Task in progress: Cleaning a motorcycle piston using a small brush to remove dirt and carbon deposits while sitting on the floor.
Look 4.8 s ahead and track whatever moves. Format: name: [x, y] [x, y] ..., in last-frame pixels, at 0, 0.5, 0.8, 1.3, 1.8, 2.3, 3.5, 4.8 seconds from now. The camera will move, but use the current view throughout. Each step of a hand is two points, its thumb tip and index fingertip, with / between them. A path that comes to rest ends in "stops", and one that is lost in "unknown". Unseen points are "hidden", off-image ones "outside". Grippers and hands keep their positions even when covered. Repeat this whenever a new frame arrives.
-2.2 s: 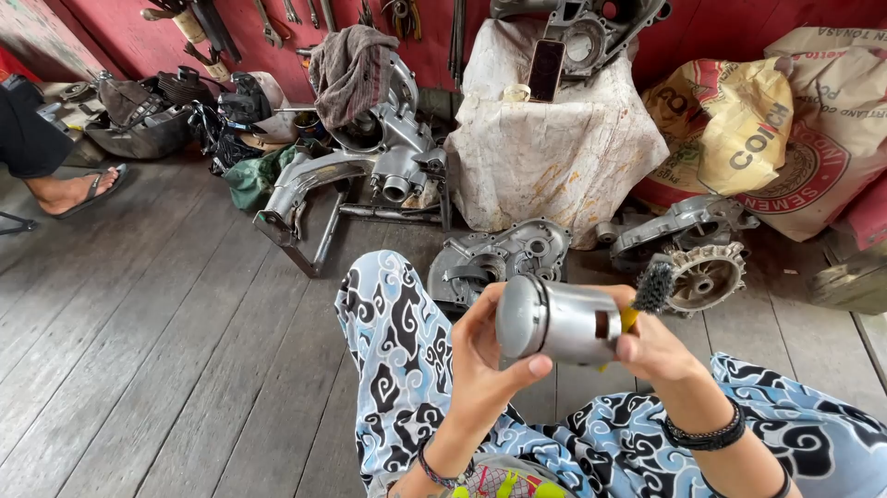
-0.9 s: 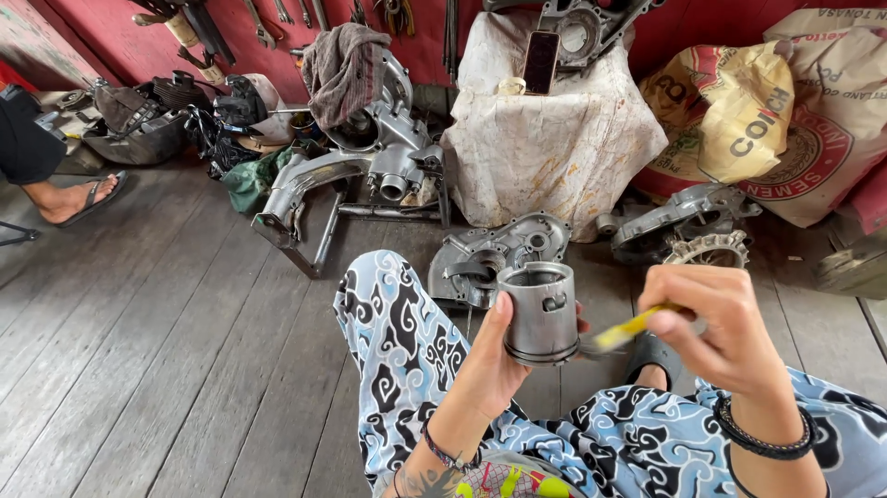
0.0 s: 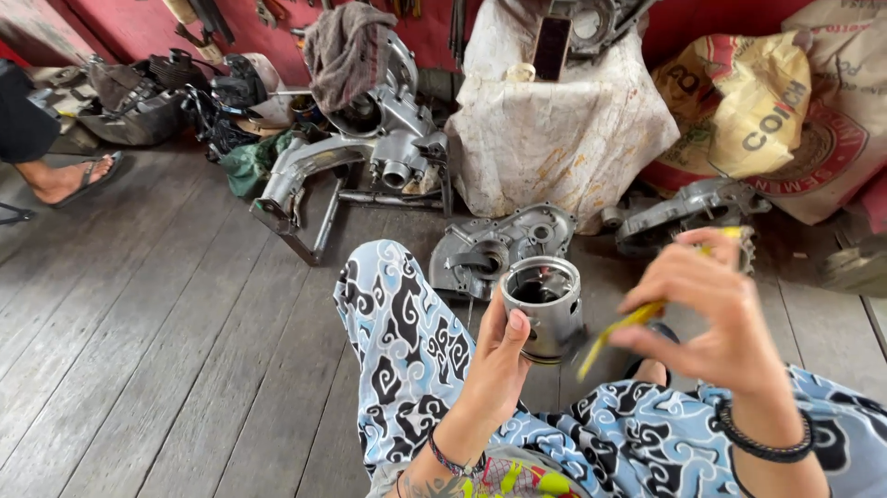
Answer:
silver metal piston: [543, 308] [538, 311] [531, 309] [525, 303] [530, 304] [532, 300] [527, 298] [516, 296]
small yellow-handled wire brush: [654, 304] [669, 292] [669, 283] [639, 300] [634, 304] [656, 276] [636, 310] [665, 294]
left hand: [518, 317]/[522, 275] [514, 316]/[524, 273] [502, 317]/[514, 273] [498, 308]/[507, 271] [499, 307]/[511, 269] [504, 307]/[509, 267] [497, 304]/[503, 260] [498, 311]/[500, 265]
right hand: [606, 339]/[625, 320] [618, 315]/[642, 301] [621, 303]/[650, 297] [590, 327]/[613, 316] [595, 333]/[616, 318] [610, 305]/[635, 292] [580, 334]/[611, 327] [605, 308]/[639, 305]

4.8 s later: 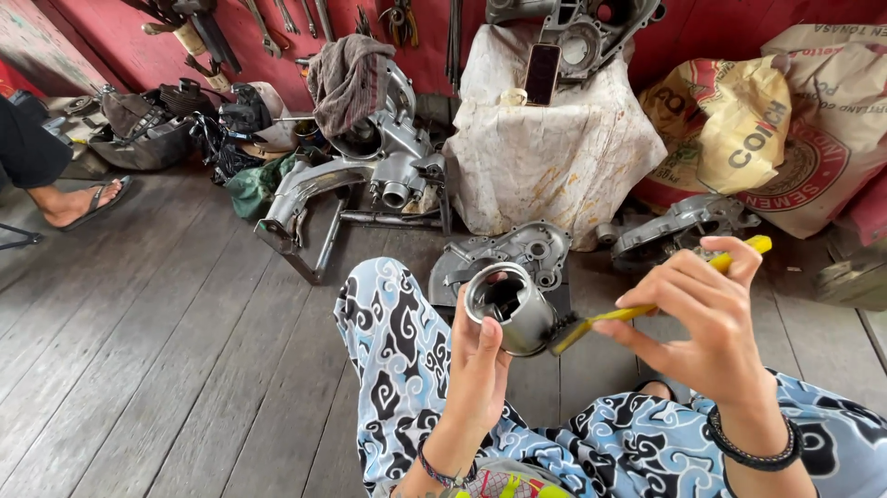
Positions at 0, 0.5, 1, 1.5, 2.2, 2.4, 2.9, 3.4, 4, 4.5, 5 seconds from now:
small yellow-handled wire brush: [651, 304] [638, 321] [623, 329] [626, 328] [621, 321] [627, 324] [637, 306] [602, 318] [626, 297] [644, 304] [628, 313]
left hand: [492, 323]/[496, 278] [506, 342]/[510, 281] [499, 333]/[502, 286] [512, 343]/[502, 293] [512, 332]/[505, 291] [516, 335]/[505, 291] [519, 338]/[504, 286] [492, 341]/[494, 270] [505, 345]/[487, 267] [501, 333]/[516, 279] [503, 326]/[511, 278]
right hand: [595, 319]/[627, 315] [583, 340]/[607, 336] [571, 348]/[599, 347] [576, 352]/[608, 346] [569, 343]/[596, 336] [575, 345]/[608, 344] [590, 328]/[618, 323] [582, 324]/[597, 317] [593, 311]/[610, 310] [595, 333]/[619, 322] [581, 339]/[609, 330]

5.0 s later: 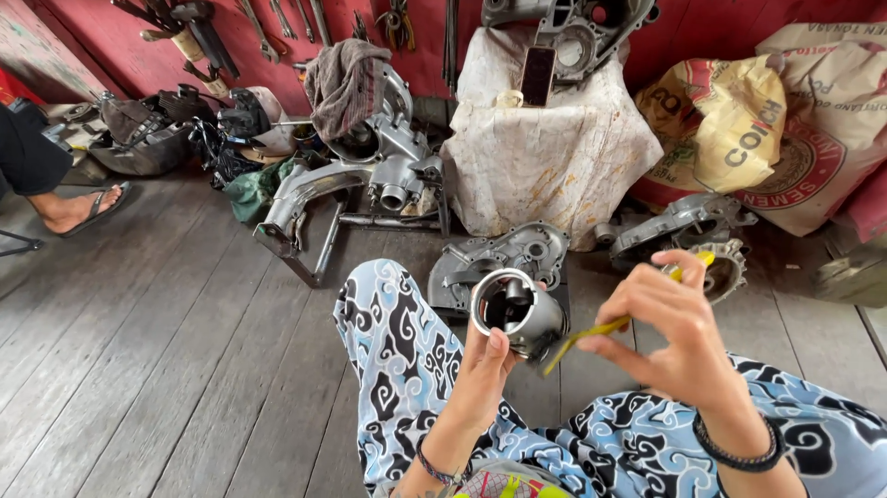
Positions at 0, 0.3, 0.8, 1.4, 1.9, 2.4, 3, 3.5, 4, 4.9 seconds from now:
silver metal piston: [516, 313] [517, 310] [524, 317] [522, 316] [519, 319] [521, 316] [521, 322] [524, 329] [519, 327] [516, 325]
small yellow-handled wire brush: [624, 318] [627, 316] [624, 327] [633, 315] [618, 332] [629, 320] [635, 323] [641, 323] [647, 310] [633, 332]
left hand: [500, 332]/[509, 285] [498, 327]/[512, 288] [485, 326]/[499, 285] [481, 324]/[502, 282] [478, 328]/[502, 283] [505, 329]/[505, 283] [504, 336]/[499, 290] [510, 340]/[507, 295] [512, 340]/[510, 292] [503, 338]/[498, 292]
right hand: [578, 345]/[605, 335] [579, 338]/[605, 332] [578, 353]/[607, 345] [584, 341]/[610, 333] [576, 359]/[602, 349] [578, 340]/[604, 335] [584, 341]/[615, 339] [586, 341]/[620, 341] [596, 326]/[627, 325] [578, 351]/[611, 352]

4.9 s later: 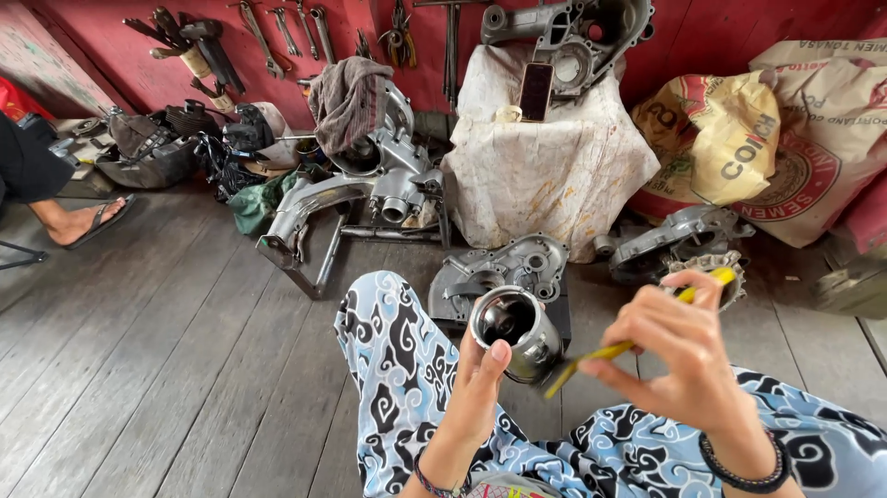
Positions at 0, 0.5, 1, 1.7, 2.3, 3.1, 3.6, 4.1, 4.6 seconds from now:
silver metal piston: [516, 333] [519, 333] [534, 341] stops
small yellow-handled wire brush: [632, 340] [642, 329] [676, 321] [643, 348] [644, 344] [643, 344] [662, 327] [638, 344] [656, 341]
left hand: [503, 347]/[498, 301] [507, 348]/[497, 301] [519, 355]/[516, 302] [524, 348]/[531, 307] stops
right hand: [578, 359]/[610, 360] [585, 348]/[616, 346] [620, 324]/[653, 333] [585, 360]/[618, 365] [584, 354]/[616, 359] [584, 359]/[615, 359] [608, 338]/[637, 342] [579, 363]/[616, 361] [590, 354]/[623, 357]

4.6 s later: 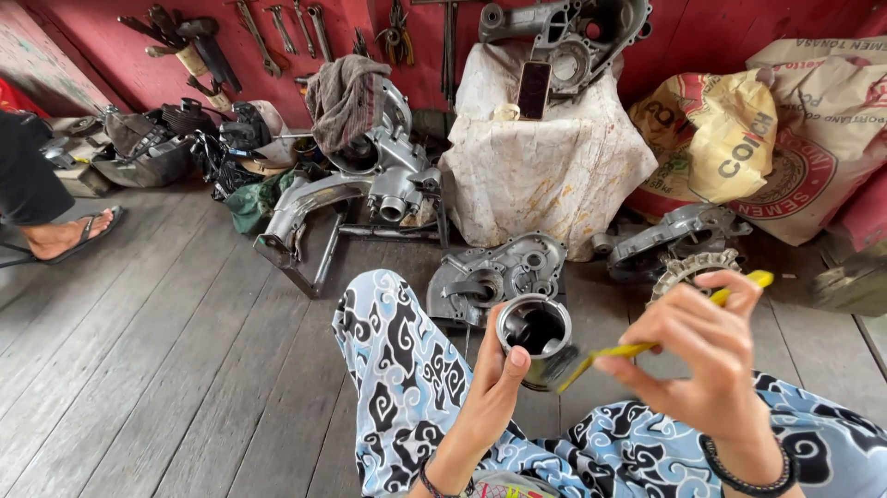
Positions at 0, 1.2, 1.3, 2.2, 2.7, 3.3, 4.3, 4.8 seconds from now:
silver metal piston: [536, 340] [534, 339] [536, 349] [546, 367] [546, 369] [549, 369] stops
small yellow-handled wire brush: [657, 340] [658, 342] [675, 324] [650, 336] [658, 331] [656, 347] [677, 325] [675, 342]
left hand: [525, 347]/[531, 305] [525, 349]/[526, 301] [518, 350]/[536, 315] [506, 359]/[533, 323] [509, 364]/[535, 323] [511, 366]/[531, 320] [528, 376]/[563, 335] [529, 376]/[562, 333]
right hand: [592, 353]/[624, 357] [593, 350]/[625, 355] [616, 334]/[647, 341] [614, 359]/[633, 359] [622, 356]/[646, 350] [617, 376]/[648, 364] [636, 344]/[663, 343] [628, 364]/[654, 360]

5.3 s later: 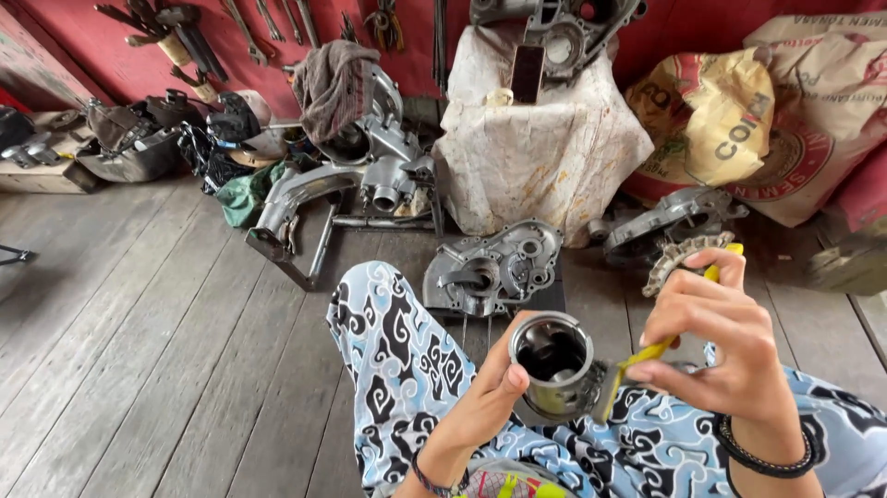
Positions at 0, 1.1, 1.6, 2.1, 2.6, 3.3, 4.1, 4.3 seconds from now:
silver metal piston: [556, 365] [551, 361] [553, 358] [559, 366] [577, 372] [552, 356] [550, 345] [545, 343]
small yellow-handled wire brush: [663, 343] [687, 322] [681, 311] [690, 330] [716, 316] [687, 312] [647, 345] [663, 331]
left hand: [521, 368]/[564, 327] [516, 364]/[554, 316] [569, 401]/[552, 319] [584, 418]/[558, 321] [599, 428]/[576, 329] [591, 393]/[545, 311] [566, 364]/[538, 302] [563, 368]/[533, 303]
right hand: [619, 371]/[653, 360] [633, 343]/[666, 342] [641, 331]/[661, 320] [644, 353]/[675, 345] [661, 333]/[695, 333] [630, 330]/[673, 331] [588, 368]/[630, 363] [602, 351]/[647, 351]

